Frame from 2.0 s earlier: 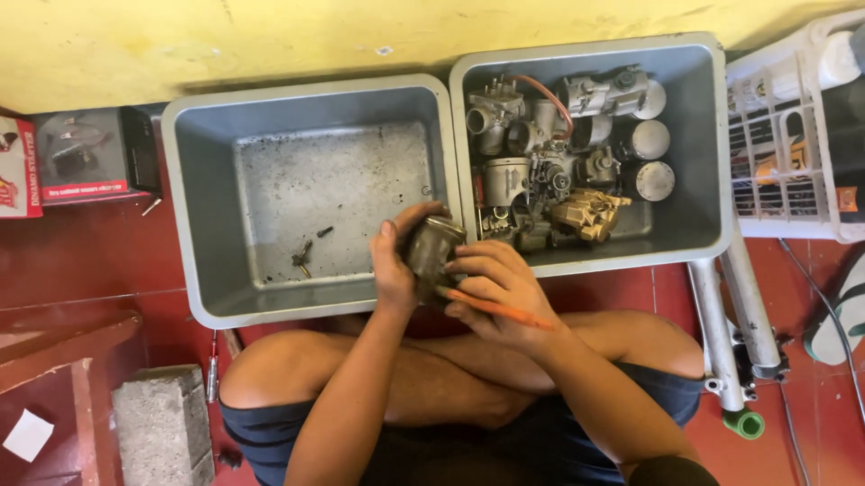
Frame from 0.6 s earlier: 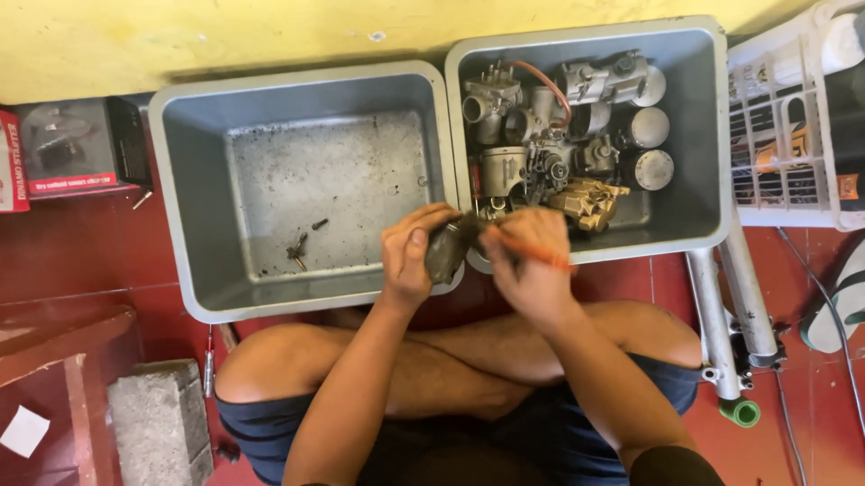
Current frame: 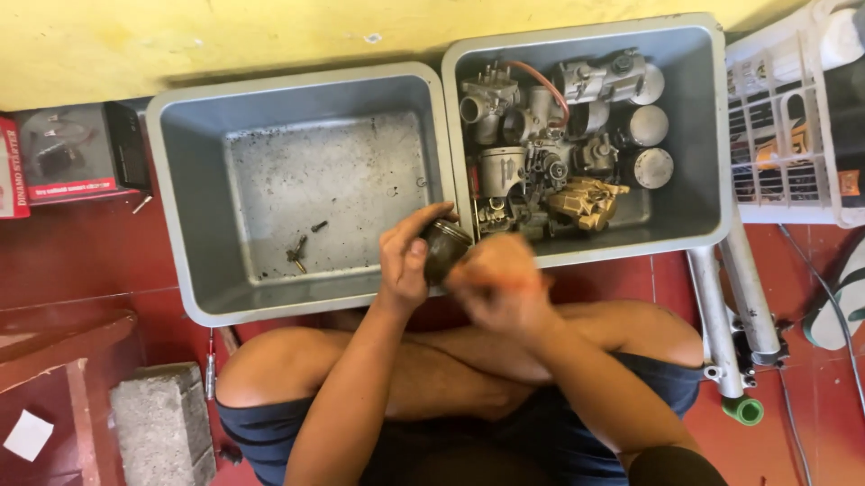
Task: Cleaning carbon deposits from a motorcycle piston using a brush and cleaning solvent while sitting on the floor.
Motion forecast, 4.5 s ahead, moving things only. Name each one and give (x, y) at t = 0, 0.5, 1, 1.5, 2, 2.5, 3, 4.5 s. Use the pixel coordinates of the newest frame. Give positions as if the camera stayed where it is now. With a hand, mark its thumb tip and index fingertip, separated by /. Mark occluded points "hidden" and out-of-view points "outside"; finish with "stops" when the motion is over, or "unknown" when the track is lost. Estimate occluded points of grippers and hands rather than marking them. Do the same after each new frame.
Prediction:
dark metal piston: (445, 250) (438, 244) (426, 221) (436, 238) stops
orange-handled paintbrush: (495, 281) (531, 237) (547, 232) (496, 273) (479, 259) (459, 261) (462, 264) (464, 278)
left hand: (419, 242)/(454, 205) (400, 215)/(446, 201) (403, 199)/(409, 190) (407, 202)/(429, 198) (408, 204)/(425, 205) (414, 208)/(427, 207) (412, 205)/(428, 204) (406, 206)/(425, 203)
right hand: (453, 268)/(468, 272) (488, 233)/(493, 242) (511, 233)/(506, 228) (466, 268)/(473, 247) (480, 270)/(479, 253) (452, 261)/(449, 249) (460, 269)/(458, 258) (459, 283)/(454, 271)

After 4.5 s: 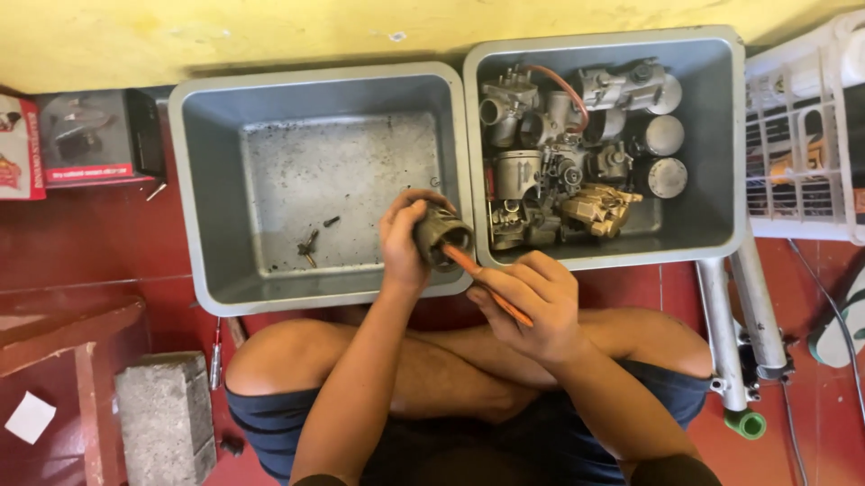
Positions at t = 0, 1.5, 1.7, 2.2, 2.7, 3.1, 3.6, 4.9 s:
right hand: (473, 280)/(468, 269) (466, 273)/(464, 261) (468, 280)/(466, 265) (475, 282)/(472, 267) (468, 275)/(465, 262) (480, 277)/(475, 264) (473, 270)/(468, 256) (455, 258)/(456, 244)

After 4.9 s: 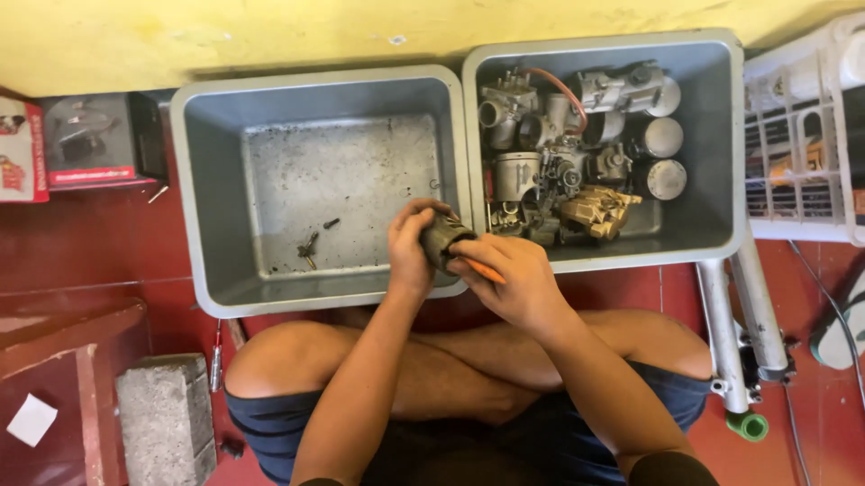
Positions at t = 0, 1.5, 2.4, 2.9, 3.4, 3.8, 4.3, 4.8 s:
dark metal piston: (446, 242) (424, 234) (445, 212) (449, 216) (446, 220) (447, 223) (439, 222) (440, 210)
orange-handled paintbrush: (473, 265) (564, 217) (514, 236) (519, 238) (509, 256) (513, 247) (505, 267) (549, 230)
left hand: (427, 209)/(441, 207) (390, 200)/(425, 192) (419, 193)/(428, 199) (424, 196)/(442, 188) (411, 199)/(446, 207) (406, 199)/(447, 224) (403, 202)/(436, 212) (410, 197)/(426, 193)
right hand: (457, 261)/(458, 247) (625, 185)/(580, 199) (492, 243)/(501, 224) (492, 251)/(491, 247) (481, 254)/(484, 247) (494, 241)/(499, 229) (482, 265)/(482, 256) (522, 231)/(522, 234)

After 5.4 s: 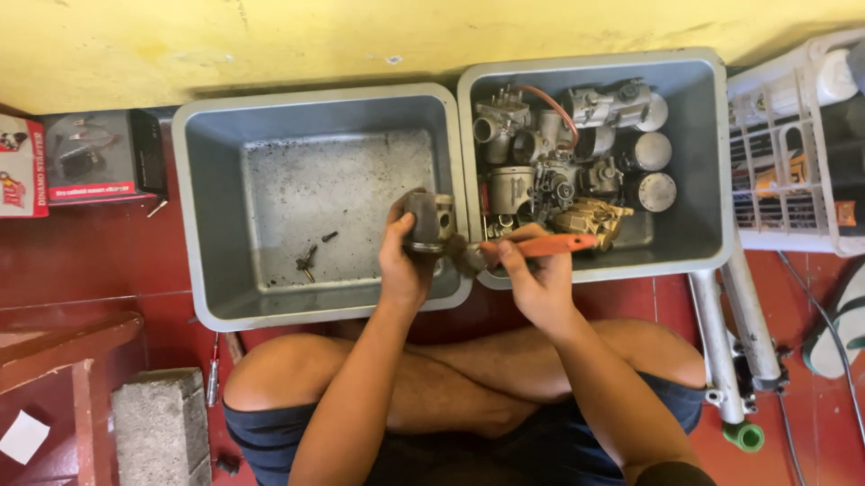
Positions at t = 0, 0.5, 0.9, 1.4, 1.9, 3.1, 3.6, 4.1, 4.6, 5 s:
dark metal piston: (428, 221) (395, 201) (281, 188) (354, 174) (416, 234) (433, 251) (434, 259) stops
orange-handled paintbrush: (524, 248) (475, 254) (439, 221) (484, 211) (542, 231) (473, 271) (465, 286) (457, 291) (460, 288) (464, 304)
left hand: (410, 213)/(419, 191) (373, 183)/(373, 194) (239, 181)/(262, 186) (320, 160)/(337, 165) (394, 203)/(422, 189) (426, 227)/(444, 223) (422, 229)/(443, 227) (422, 234)/(446, 234) (423, 234)/(447, 234) (415, 226)/(440, 229)
right hand: (500, 253)/(496, 257) (457, 254)/(457, 245) (437, 233)/(430, 228) (480, 204)/(470, 205) (545, 234)/(541, 234) (471, 279)/(476, 263) (461, 296)/(471, 287) (448, 302)/(472, 300) (446, 299)/(468, 293) (448, 314)/(470, 304)

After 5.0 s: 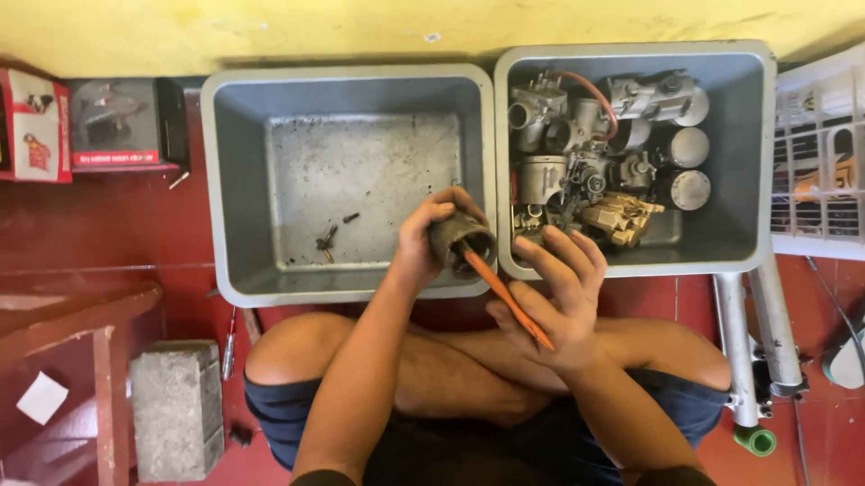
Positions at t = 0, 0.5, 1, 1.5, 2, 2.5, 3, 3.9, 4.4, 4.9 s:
dark metal piston: (461, 243) (461, 246) (459, 239) (468, 246) (464, 243) (462, 242) (462, 240) (458, 214) (462, 222) (472, 226)
orange-handled paintbrush: (497, 288) (496, 282) (484, 269) (495, 269) (500, 276) (500, 279) (494, 270) (539, 246) (547, 244) (498, 294)
left hand: (447, 208)/(471, 212) (449, 206)/(474, 213) (448, 205)/(471, 213) (453, 210)/(477, 216) (451, 208)/(475, 214) (453, 205)/(478, 212) (451, 207)/(477, 214) (433, 185)/(450, 177) (440, 194)/(459, 185) (455, 209)/(469, 185)
right hand: (481, 297)/(503, 288) (483, 286)/(504, 283) (475, 280)/(498, 278) (483, 274)/(503, 271) (485, 277)/(504, 276) (486, 283)/(506, 280) (484, 275)/(504, 274) (536, 246)/(535, 232) (521, 252)/(523, 241) (495, 287)/(494, 273)

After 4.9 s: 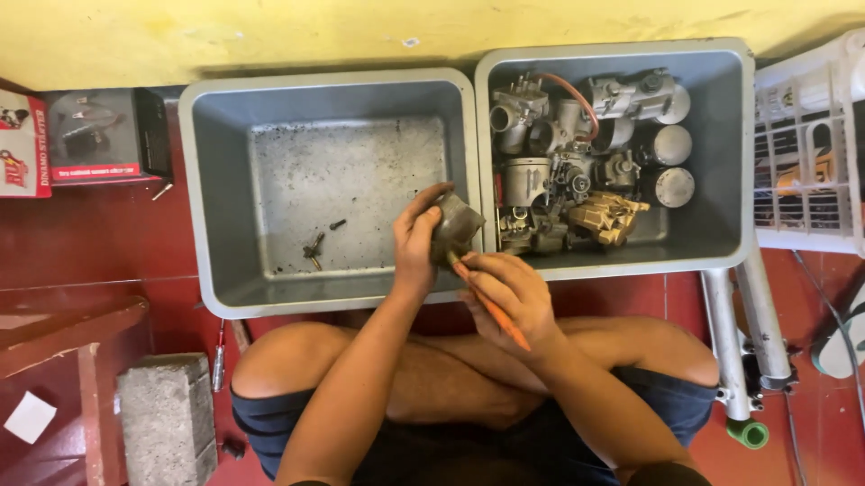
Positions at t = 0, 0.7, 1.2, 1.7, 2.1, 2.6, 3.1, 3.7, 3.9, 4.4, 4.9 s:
dark metal piston: (456, 227) (448, 225) (446, 228) (440, 225) (435, 217) (446, 210) (429, 211) (435, 215) (439, 218) (439, 216) (445, 223)
orange-handled paintbrush: (482, 294) (497, 272) (503, 287) (476, 299) (488, 271) (541, 234) (504, 269) (513, 260) (471, 295) (509, 255) (472, 294)
left hand: (437, 210)/(451, 185) (436, 216)/(448, 187) (425, 209)/(450, 187) (415, 204)/(441, 185) (404, 195)/(431, 186) (426, 184)/(440, 187) (422, 186)/(424, 187) (425, 186)/(434, 196) (425, 188)/(432, 199) (423, 189)/(436, 201) (425, 187)/(444, 202)
right hand: (479, 288)/(477, 274) (481, 266)/(483, 263) (480, 274)/(484, 263) (467, 294)/(460, 282) (470, 272)/(473, 264) (512, 235)/(504, 228) (484, 265)/(476, 250) (485, 258)/(491, 250) (472, 313)/(446, 264) (488, 269)/(484, 258) (459, 281)/(463, 270)

